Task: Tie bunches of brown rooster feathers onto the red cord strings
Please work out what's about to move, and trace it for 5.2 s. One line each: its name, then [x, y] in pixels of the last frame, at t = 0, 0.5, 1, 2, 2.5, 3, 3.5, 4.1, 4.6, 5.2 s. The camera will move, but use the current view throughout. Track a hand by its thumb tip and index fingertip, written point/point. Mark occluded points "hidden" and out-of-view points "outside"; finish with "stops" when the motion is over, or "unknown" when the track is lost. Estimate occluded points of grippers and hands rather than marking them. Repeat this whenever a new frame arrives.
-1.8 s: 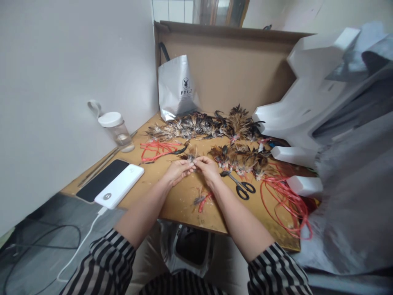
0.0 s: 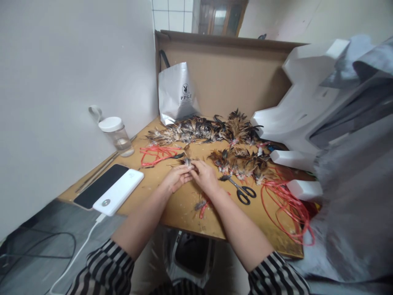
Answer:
left hand: [192, 169]/[194, 166] [196, 171]/[197, 172] [196, 173]/[197, 173] [185, 162]/[186, 160] [189, 166]/[190, 164] [192, 169]/[193, 168] [194, 171]/[194, 171] [188, 163]/[188, 164] stops
right hand: [191, 170]/[189, 164] [194, 166]/[194, 167] [193, 166]/[195, 171] [198, 174]/[199, 176] [199, 165]/[198, 166] [193, 167]/[194, 167] [193, 166]/[197, 169] [197, 169]/[197, 169] [197, 169]/[197, 170] [198, 164]/[200, 165]

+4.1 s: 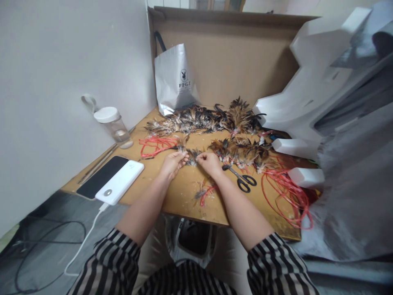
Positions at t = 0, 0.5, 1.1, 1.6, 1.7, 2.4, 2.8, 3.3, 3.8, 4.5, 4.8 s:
small bunch of brown rooster feathers: [182, 147] [182, 147] [182, 146] [187, 149] [187, 148] [189, 150] [190, 151] [181, 145] [181, 145] [192, 152] [191, 153]
left hand: [187, 153]/[187, 154] [187, 154]/[188, 154] [188, 155]/[189, 154] [192, 159]/[194, 158] [190, 158]/[192, 156] [192, 159]/[194, 158] [195, 161]/[196, 162] [187, 153]/[188, 154] [187, 153]/[188, 154] [195, 160]/[195, 161] [195, 161]/[196, 162]

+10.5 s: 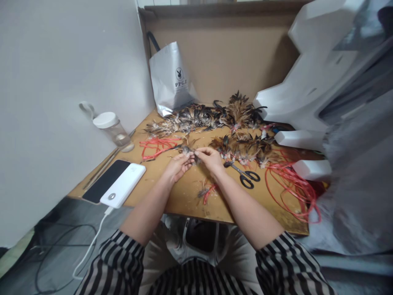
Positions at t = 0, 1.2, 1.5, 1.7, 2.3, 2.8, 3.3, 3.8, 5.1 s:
small bunch of brown rooster feathers: [187, 147] [186, 148] [192, 150] [192, 150] [191, 152] [191, 152] [193, 152] [188, 151] [178, 145]
left hand: [191, 156]/[193, 155] [190, 155]/[192, 153] [195, 159]/[198, 158] [196, 160]/[199, 160] [195, 160]/[196, 161] [196, 164]/[196, 167] [197, 162]/[197, 166] [193, 159]/[195, 158] [185, 153]/[187, 152]
right hand: [195, 153]/[196, 152] [195, 152]/[194, 152] [195, 152]/[196, 157] [196, 154]/[197, 158] [194, 153]/[195, 158] [193, 158]/[197, 164] [194, 156]/[200, 162] [193, 155]/[195, 155] [205, 150]/[203, 151]

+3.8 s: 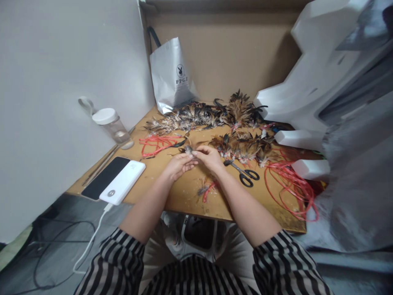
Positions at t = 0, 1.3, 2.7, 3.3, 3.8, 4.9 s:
small bunch of brown rooster feathers: [189, 149] [179, 143] [190, 146] stops
left hand: [194, 157]/[196, 156] [186, 150]/[188, 150] [192, 156]/[196, 155] stops
right hand: [193, 153]/[195, 153] [206, 148]/[204, 149] [203, 150]/[206, 153] [198, 151]/[202, 155] [196, 152]/[198, 156] [201, 151]/[204, 154]

